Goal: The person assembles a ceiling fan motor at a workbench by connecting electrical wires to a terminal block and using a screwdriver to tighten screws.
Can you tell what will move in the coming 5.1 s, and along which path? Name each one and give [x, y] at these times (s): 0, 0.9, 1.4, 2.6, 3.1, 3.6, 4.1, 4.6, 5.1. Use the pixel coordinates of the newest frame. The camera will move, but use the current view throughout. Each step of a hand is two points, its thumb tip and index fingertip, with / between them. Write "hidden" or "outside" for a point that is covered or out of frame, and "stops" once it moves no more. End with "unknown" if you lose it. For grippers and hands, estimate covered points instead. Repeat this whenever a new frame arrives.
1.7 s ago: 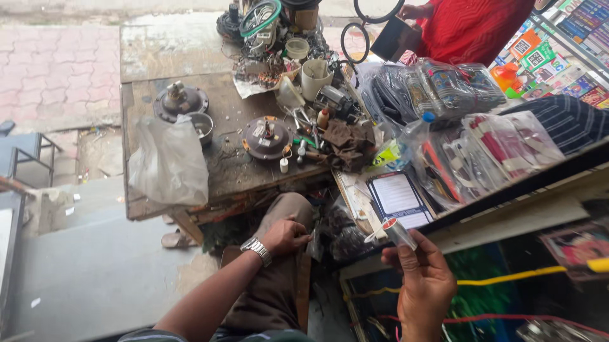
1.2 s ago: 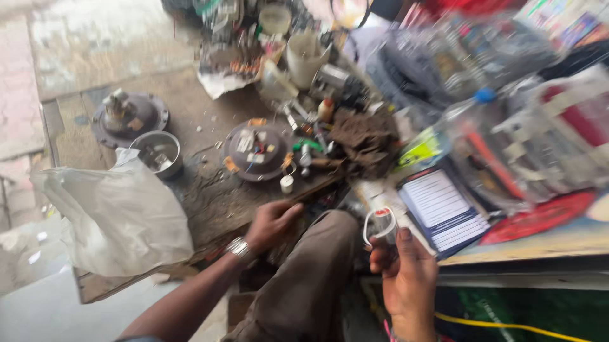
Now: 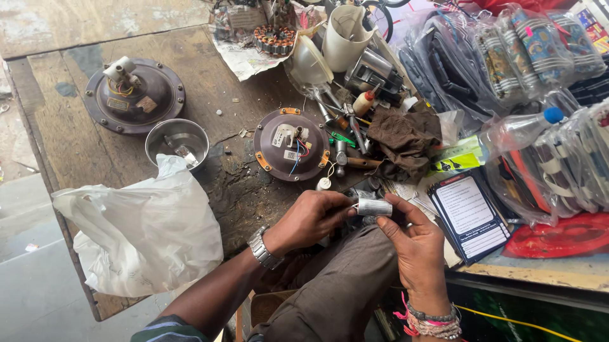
silver cylindrical capacitor: [374, 207] [385, 150] [302, 182] [291, 115] [293, 118] [295, 116] stops
left hand: [353, 213]/[351, 205] [316, 212]/[314, 214] [307, 200]/[303, 185] [289, 123]/[284, 125] [292, 124]/[286, 130] [298, 124]/[287, 125] [297, 125]/[289, 126] [268, 137]/[266, 132] [287, 145]/[281, 139]
right hand: [380, 220]/[387, 194] [378, 157]/[373, 152] [303, 186]/[297, 177] [306, 128]/[308, 115] [308, 125]/[310, 117] [308, 125]/[309, 117] [307, 124]/[308, 116] [329, 122]/[330, 113] [321, 131]/[321, 127]

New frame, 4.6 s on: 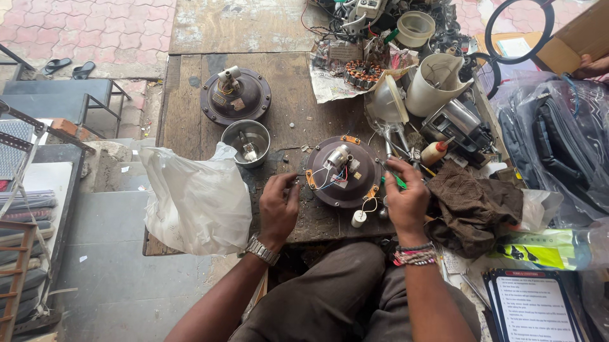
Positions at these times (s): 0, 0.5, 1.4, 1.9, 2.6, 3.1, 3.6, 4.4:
left hand: [299, 185]/[297, 176] [324, 192]/[317, 183] [324, 173]/[321, 168] [327, 176]/[330, 171] [323, 188]/[329, 179] [333, 188]/[339, 180] [329, 185]/[335, 178] [348, 181]/[352, 172]
right hand: [385, 174]/[389, 162] [372, 190]/[373, 183] [362, 194]/[362, 187] [330, 202]/[329, 200] [352, 187]/[354, 177] [354, 201]/[357, 194] [351, 193]/[359, 187] [362, 193]/[363, 188]

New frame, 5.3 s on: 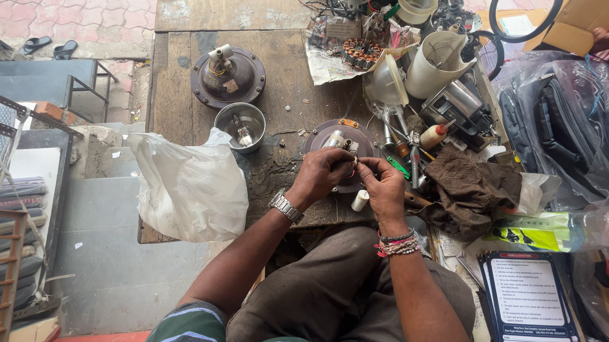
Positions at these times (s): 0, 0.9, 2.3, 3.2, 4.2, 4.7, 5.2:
white capacitor with wire leads: [360, 200] [363, 201] [352, 203] [348, 204] [347, 203] [359, 202] [354, 200]
left hand: [351, 165]/[351, 159] [344, 168]/[347, 162] [345, 164]/[347, 159] [347, 164]/[349, 158] [346, 165]/[349, 160] [340, 173]/[345, 166] [334, 156]/[332, 149]
right hand: [358, 165]/[357, 161] [355, 171]/[363, 159] [353, 165]/[355, 160] [354, 170]/[361, 163] [358, 172]/[361, 162] [352, 171]/[355, 167] [371, 166]/[368, 166]

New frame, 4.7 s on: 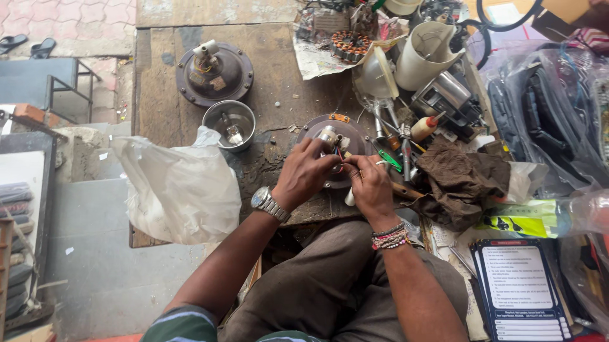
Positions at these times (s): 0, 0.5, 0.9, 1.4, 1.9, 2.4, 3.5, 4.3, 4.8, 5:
white capacitor with wire leads: [350, 197] [327, 203] stops
small green-handled screwdriver: hidden [375, 156] [375, 156] [375, 156] [387, 145] [399, 135] [401, 158] [354, 169] stops
left hand: [332, 168]/[337, 161] [325, 151]/[324, 144] [328, 137]/[329, 132] [340, 159]/[336, 156] [335, 160]/[330, 159] [333, 155]/[327, 153] stops
right hand: [344, 166]/[347, 162] [363, 160]/[360, 159] [357, 166]/[357, 156] [329, 200]/[330, 197] [375, 156]/[374, 148] [400, 131]/[413, 130] [402, 158]/[402, 145] [353, 180]/[356, 168] stops

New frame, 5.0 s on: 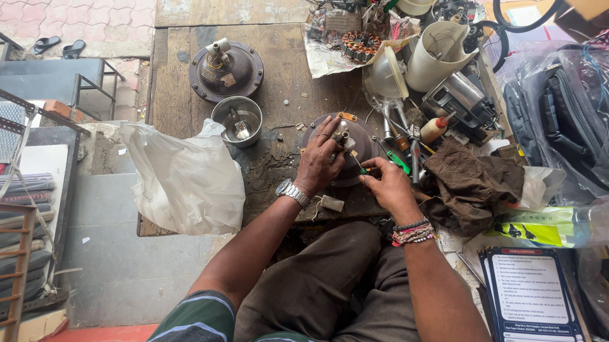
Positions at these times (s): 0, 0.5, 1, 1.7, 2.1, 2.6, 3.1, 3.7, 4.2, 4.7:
right hand: [361, 177]/[363, 166] [358, 174]/[362, 164] [359, 167]/[363, 169] [363, 162]/[362, 168] [359, 164]/[361, 166] [358, 165]/[366, 165] [356, 166]/[358, 160] [354, 162]/[350, 159] [353, 160]/[351, 157] [368, 160]/[362, 160]

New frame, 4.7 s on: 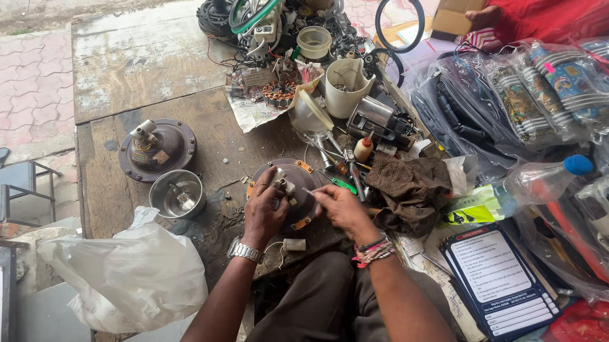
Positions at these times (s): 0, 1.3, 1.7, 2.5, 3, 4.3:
silver cylindrical capacitor: [278, 178] [269, 186] stops
small green-handled screwdriver: [314, 195] [305, 213] [312, 213] [314, 209] [312, 202] [317, 203]
left hand: [285, 197]/[280, 195] [288, 228]/[283, 225] [262, 228]/[272, 218] [270, 224]/[281, 217] [284, 199]/[284, 190] [298, 207]/[296, 201]
right hand: [316, 194]/[311, 195] [290, 214]/[289, 216] [299, 215]/[298, 212] [308, 211]/[312, 210] [307, 202]/[308, 200] [306, 202]/[310, 202]

